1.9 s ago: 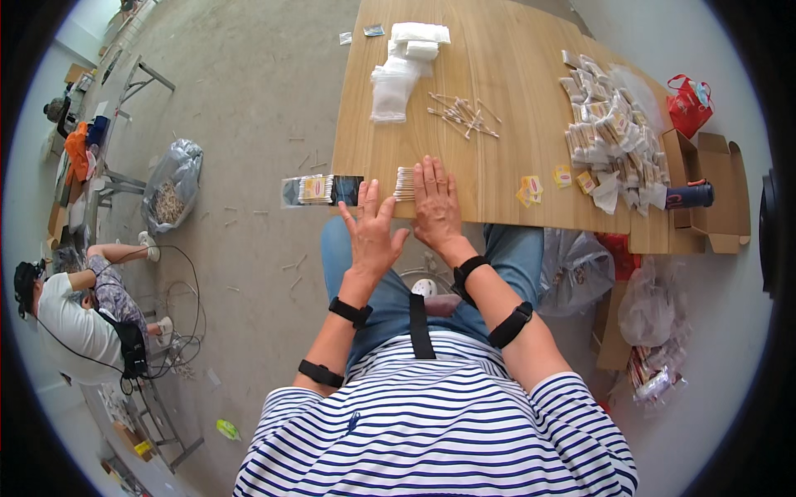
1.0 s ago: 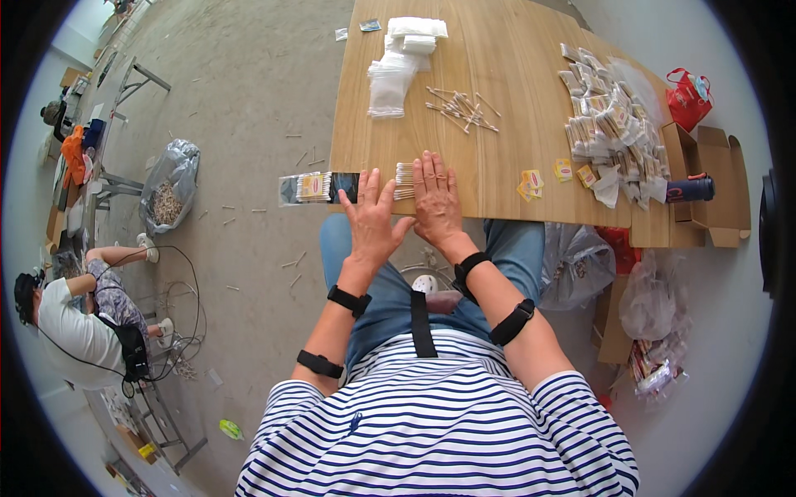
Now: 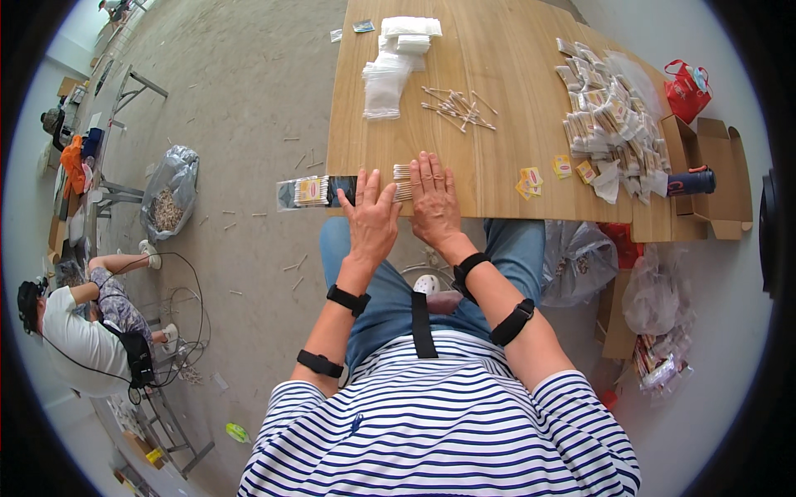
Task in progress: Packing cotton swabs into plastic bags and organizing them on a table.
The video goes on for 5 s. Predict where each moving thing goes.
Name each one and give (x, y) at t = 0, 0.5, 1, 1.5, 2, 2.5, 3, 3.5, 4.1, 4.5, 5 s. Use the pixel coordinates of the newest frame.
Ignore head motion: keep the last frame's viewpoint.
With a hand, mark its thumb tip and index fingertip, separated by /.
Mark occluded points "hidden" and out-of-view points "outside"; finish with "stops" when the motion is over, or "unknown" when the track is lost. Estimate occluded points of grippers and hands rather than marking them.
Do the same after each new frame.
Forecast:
single cotton swab: hidden hidden hidden hidden hidden (403, 165) (407, 165) (448, 118) hidden hidden hidden

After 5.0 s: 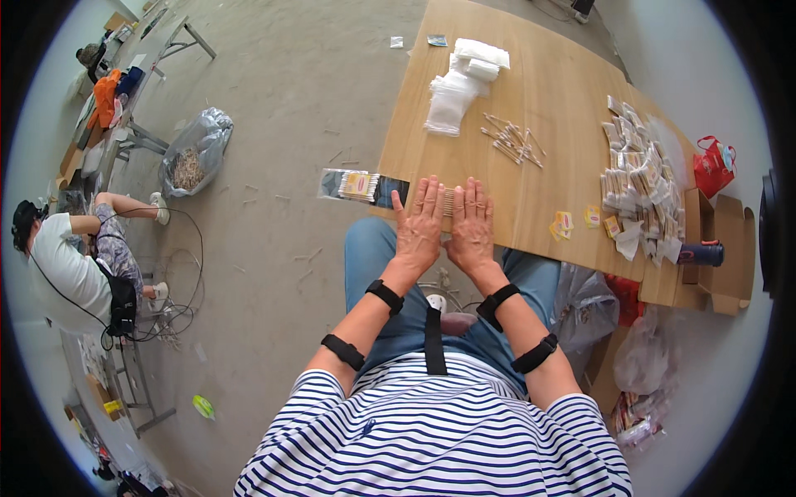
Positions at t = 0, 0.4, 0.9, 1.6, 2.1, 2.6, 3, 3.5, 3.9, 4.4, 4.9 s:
row of cotton swabs: (448, 201) (452, 203) (446, 204) (381, 188) (381, 188) (379, 187) (380, 185) (379, 187) (378, 187) (377, 188) hidden
left hand: (434, 233)/(440, 185) (351, 215)/(351, 217) (348, 172)/(360, 179) (346, 169)/(359, 172) (347, 169)/(354, 172) (350, 172)/(356, 174) (350, 170)/(355, 174) (337, 173)/(341, 180) (340, 168)/(343, 175) (340, 173)/(338, 172) (325, 172)/(331, 180)
right hand: (450, 240)/(461, 188) (448, 244)/(464, 189) (439, 247)/(460, 189) (368, 228)/(391, 170) (371, 227)/(395, 168) (368, 229)/(397, 172) (376, 230)/(403, 173) (380, 225)/(402, 167) unknown

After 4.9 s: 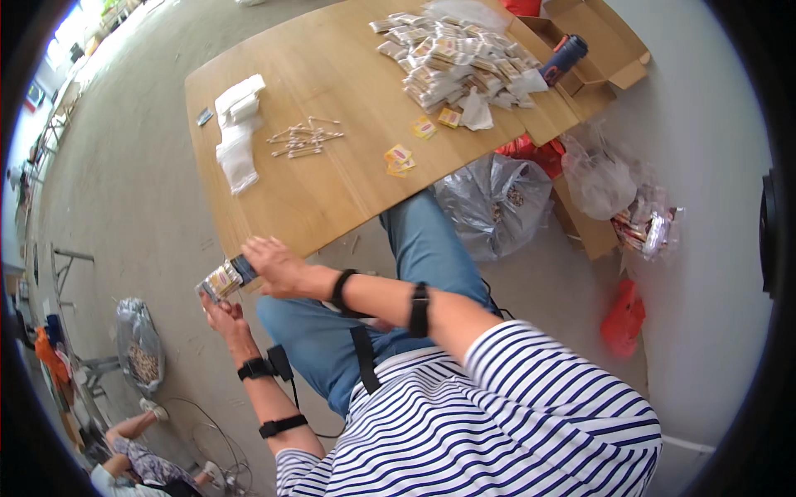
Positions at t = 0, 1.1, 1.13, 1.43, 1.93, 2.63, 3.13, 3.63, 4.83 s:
large gray plastic bag of loose swabs: (495, 205) (484, 206) (489, 207) (495, 197) (512, 190) (493, 203) (481, 198) (476, 207) (507, 214)
left hand: (202, 299)/(212, 300) (345, 263)/(342, 260) (350, 262)/(347, 259) (381, 257)/(376, 249) (460, 229)/(451, 228) (448, 248)/(443, 246) (437, 253)/(447, 244) (442, 255)/(449, 246) (471, 252)/(467, 233)
right hand: (266, 288)/(251, 258) (458, 253)/(471, 242) (459, 256)/(469, 249) (458, 244)/(464, 244) (444, 230)/(447, 237) (436, 264)/(442, 265) (467, 232)/(473, 217) (465, 237)/(467, 226) (478, 271)/(487, 278)

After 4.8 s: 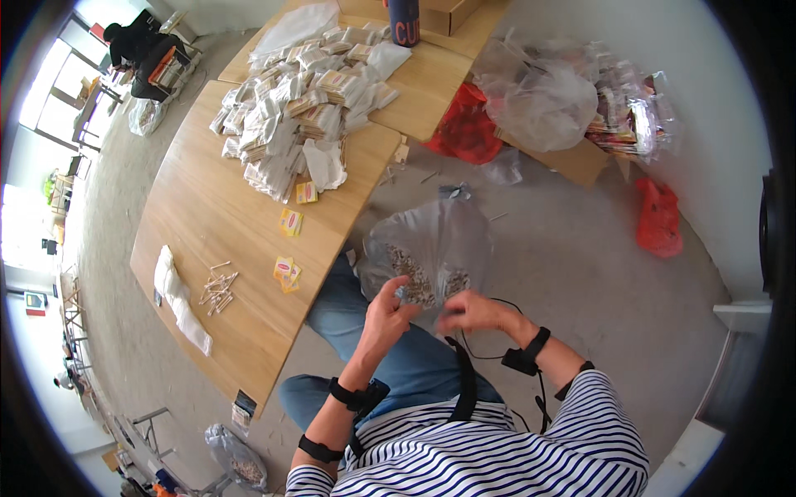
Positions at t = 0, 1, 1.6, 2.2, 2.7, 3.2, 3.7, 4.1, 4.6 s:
large gray plastic bag of loose swabs: (429, 258) (438, 286) (431, 277) (439, 276) (438, 262) (441, 286) (440, 285) (448, 292) (456, 289)
left hand: (416, 308)/(408, 284) (376, 300)/(375, 283) (376, 291)/(373, 282) (406, 295)/(405, 290) (421, 291)/(412, 271) (436, 284)/(421, 268) (419, 278)/(418, 273) (415, 275)/(419, 272) (434, 288)/(428, 281)
right hand: (439, 316)/(457, 311) (500, 247)/(505, 264) (514, 258)/(526, 251) (408, 268)/(400, 257) (419, 248)/(421, 248) (417, 255)/(424, 258) (426, 262)/(433, 269) (440, 283)/(441, 261) (479, 248)/(472, 240)

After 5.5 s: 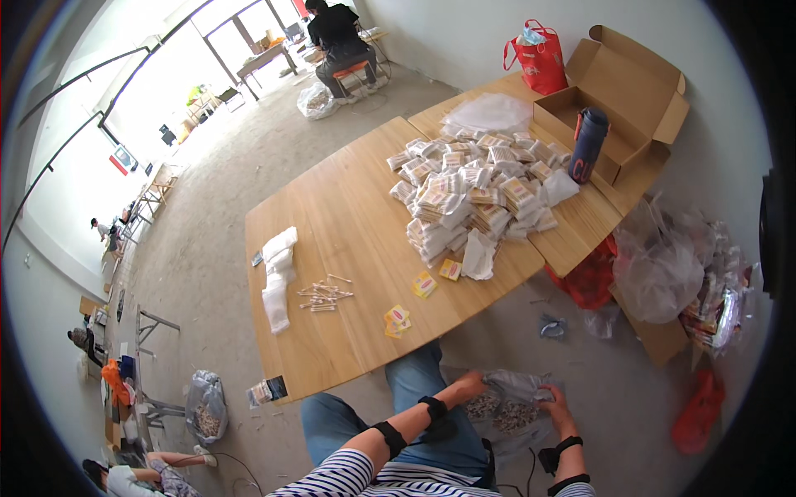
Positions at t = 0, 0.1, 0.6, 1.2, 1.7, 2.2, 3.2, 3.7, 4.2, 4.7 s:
large gray plastic bag of loose swabs: (510, 410) (508, 409) (514, 406) (506, 408) (520, 404) (509, 368) (516, 349) (505, 359) (508, 364) (514, 363)
left hand: (489, 389)/(482, 383) (490, 391)/(482, 385) (481, 398)/(483, 388) (476, 387)/(477, 382) (491, 380)/(497, 370) (476, 346)/(482, 331) (463, 324)/(480, 331) (472, 344)/(472, 331) (474, 343)/(477, 334) (499, 370)/(511, 350)
right hand: (538, 403)/(540, 388) (533, 411)/(537, 394) (553, 392)/(556, 380) (537, 412)/(546, 401) (559, 406)/(566, 403) (536, 387)/(546, 380) (543, 370)/(553, 361) (547, 378)/(553, 367) (525, 420)/(526, 423) (501, 405)/(513, 402)

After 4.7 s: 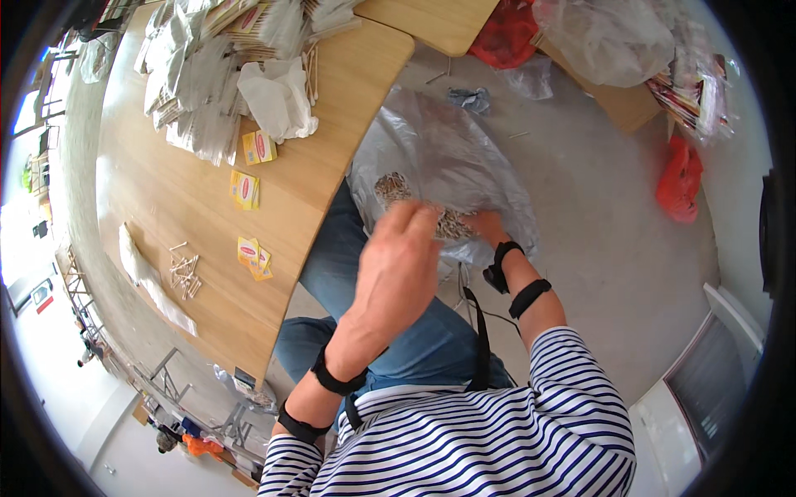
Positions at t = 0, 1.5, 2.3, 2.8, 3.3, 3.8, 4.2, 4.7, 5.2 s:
large gray plastic bag of loose swabs: (445, 180) (444, 180) (419, 239) (399, 299) (378, 230) (373, 229) (366, 233) (419, 216) (427, 221)
left hand: (426, 244)/(429, 207) (411, 226)/(409, 226) (357, 463)/(385, 410) (348, 407)/(361, 378) (402, 409)/(389, 356) (391, 385)/(377, 332) (394, 387)/(384, 318) (375, 236)/(372, 204) (348, 205)/(364, 192)
right hand: (458, 220)/(470, 206) (435, 204)/(433, 194) (416, 267)/(417, 243) unknown

